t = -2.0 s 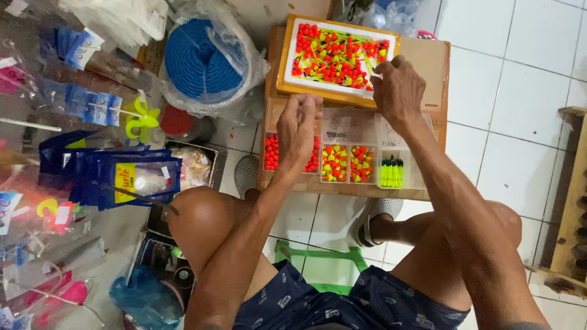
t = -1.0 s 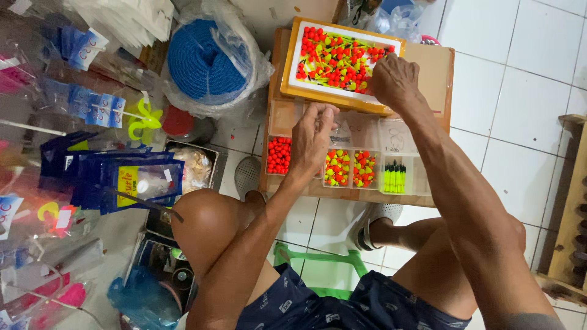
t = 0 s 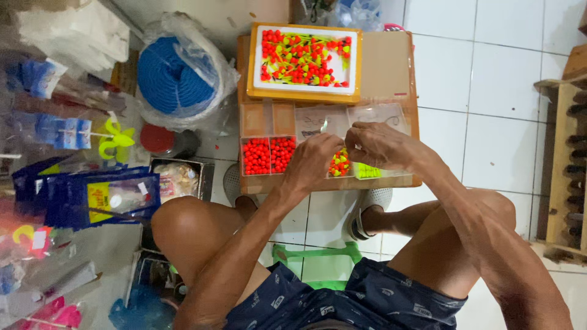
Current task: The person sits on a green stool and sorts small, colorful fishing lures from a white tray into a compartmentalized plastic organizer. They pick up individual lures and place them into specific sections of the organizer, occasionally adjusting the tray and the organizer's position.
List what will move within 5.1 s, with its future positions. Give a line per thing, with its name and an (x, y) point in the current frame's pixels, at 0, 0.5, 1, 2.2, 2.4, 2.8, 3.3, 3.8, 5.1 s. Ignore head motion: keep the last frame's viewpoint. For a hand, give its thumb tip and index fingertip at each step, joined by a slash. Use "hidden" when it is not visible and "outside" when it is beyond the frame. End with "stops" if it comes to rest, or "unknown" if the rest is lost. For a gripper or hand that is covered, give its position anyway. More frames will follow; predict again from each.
yellow stick float with black tip: hidden hidden (347, 143) (349, 142) (350, 142) (350, 141) (350, 143) (356, 148) (363, 153)
left hand: (340, 148)/(343, 146) (348, 153)/(350, 151) (346, 147)/(347, 146) (347, 147)/(347, 146) (348, 147)/(348, 146) (347, 147)/(348, 147) (348, 149)/(349, 148) (352, 154)/(354, 150) (345, 142)/(349, 139)
right hand: (351, 156)/(356, 151) (358, 142)/(361, 137) (358, 140)/(363, 128) (384, 151)/(371, 149) (384, 152)/(371, 148) (377, 156)/(374, 150) (372, 157)/(375, 155) (363, 144)/(360, 134) (372, 154)/(370, 151)

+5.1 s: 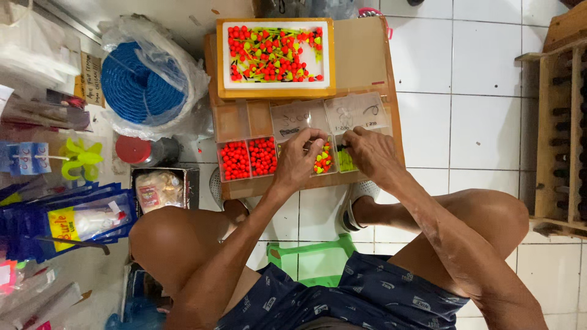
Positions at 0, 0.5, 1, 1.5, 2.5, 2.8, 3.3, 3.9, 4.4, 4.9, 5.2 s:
red and yellow float: hidden hidden hidden hidden (300, 91) (307, 130) (316, 126) (329, 141) (323, 150) hidden hidden
left hand: (320, 139)/(325, 136) (327, 143)/(332, 140) (321, 145)/(327, 144) (319, 144)/(326, 143) (284, 116)/(298, 107) (301, 127)/(315, 118) (299, 132)/(309, 120) (296, 130)/(303, 120) (297, 129)/(304, 120) (293, 132)/(300, 123) (298, 131)/(302, 122)
right hand: (351, 148)/(349, 145) (344, 129)/(342, 124) (316, 49)/(310, 31) (313, 58)/(306, 47) (296, 102)/(294, 97) (305, 140)/(305, 128) (312, 128)/(309, 120) (331, 145)/(328, 138) (330, 165)/(330, 168) (332, 145)/(332, 144) (329, 144)/(332, 142)

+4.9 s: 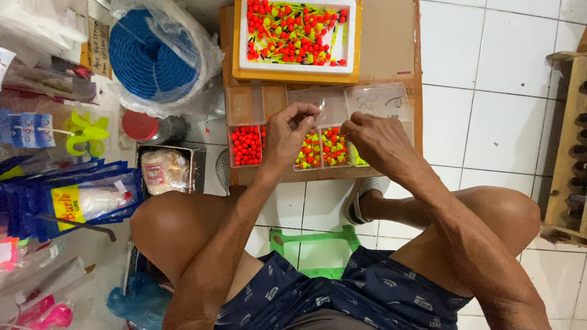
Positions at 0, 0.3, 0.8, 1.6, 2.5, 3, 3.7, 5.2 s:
left hand: (311, 120)/(319, 111) (316, 119)/(321, 110) (307, 116)/(310, 107) (272, 131)/(276, 130) (282, 127)/(280, 129) (278, 128)/(282, 131) (282, 131)/(283, 132) (319, 118)/(332, 118)
right hand: (351, 137)/(350, 136) (348, 135)/(351, 134) (350, 132)/(352, 131) (354, 132)/(357, 133) (346, 37)/(342, 20) (335, 26)/(335, 16) (329, 25)/(337, 23) (344, 115)/(335, 116)

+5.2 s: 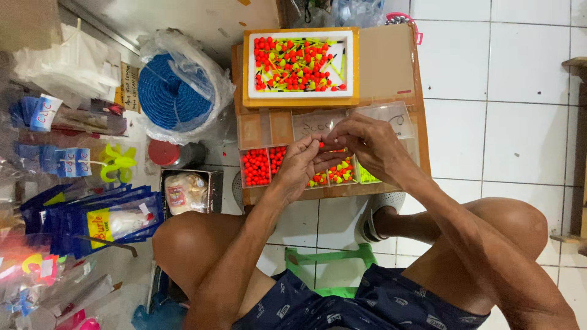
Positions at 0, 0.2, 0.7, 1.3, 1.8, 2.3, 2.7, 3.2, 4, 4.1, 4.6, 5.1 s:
left hand: (319, 140)/(332, 138) (320, 141)/(331, 137) (315, 142)/(324, 135) (280, 155)/(287, 151) (276, 166)/(276, 171) (269, 167)/(281, 169) (277, 168)/(286, 168) (290, 167)/(297, 168) (288, 162)/(293, 160) (286, 153)/(292, 155) (298, 136)/(303, 124) (301, 132)/(309, 127)
right hand: (340, 136)/(332, 137) (335, 141)/(327, 145) (327, 142)/(322, 132) (334, 135)/(330, 134) (338, 133)/(335, 133) (343, 125)/(341, 124) (340, 83)/(339, 81) (325, 77)/(329, 70) (332, 66)/(329, 74) (332, 65)/(329, 71) (312, 103)/(309, 96) (297, 131)/(295, 128)

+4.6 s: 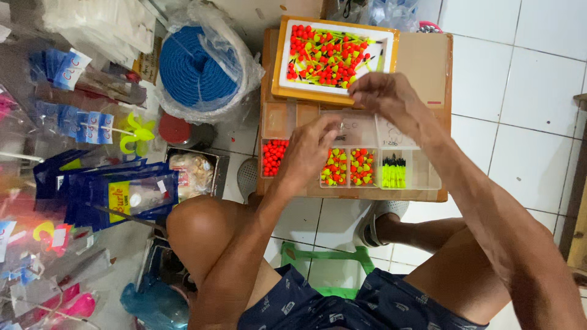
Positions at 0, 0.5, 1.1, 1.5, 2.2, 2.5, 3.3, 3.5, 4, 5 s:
left hand: (334, 131)/(340, 120) (340, 128)/(347, 123) (329, 121)/(344, 123) (328, 123)/(341, 123) (281, 165)/(285, 171) (283, 162)/(289, 173) (293, 139)/(296, 131) (295, 137)/(294, 131) (295, 135)/(298, 133) (296, 145)/(306, 135)
right hand: (352, 100)/(349, 92) (339, 126)/(337, 123) (368, 80)/(362, 80) (370, 79)/(365, 82) (373, 97)/(357, 92) (362, 103)/(355, 98) (299, 169)/(303, 166) (294, 169)/(299, 167) (300, 167)/(304, 166) (358, 88)/(355, 86)

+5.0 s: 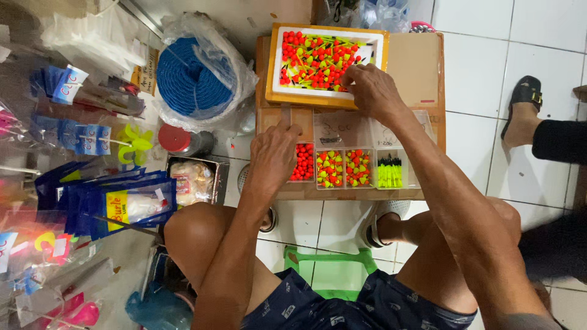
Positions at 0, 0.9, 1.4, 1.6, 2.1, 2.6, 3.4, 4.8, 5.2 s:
yellow stick float with black tip: hidden hidden hidden hidden hidden hidden hidden (283, 115) (317, 131)
left hand: (290, 147)/(300, 137) (293, 147)/(300, 143) (297, 151)/(302, 151) (300, 150)/(300, 152) (303, 151)/(302, 152) (301, 149)/(302, 150) (321, 131)/(331, 128) (271, 100)/(279, 93) (310, 117)/(313, 105)
right hand: (351, 88)/(347, 87) (346, 93)/(344, 91) (353, 100)/(348, 90) (356, 99)/(352, 89) (354, 96)/(349, 90) (357, 89)/(352, 88) (367, 83)/(364, 78) (309, 158)/(299, 157) (324, 134)/(319, 123)

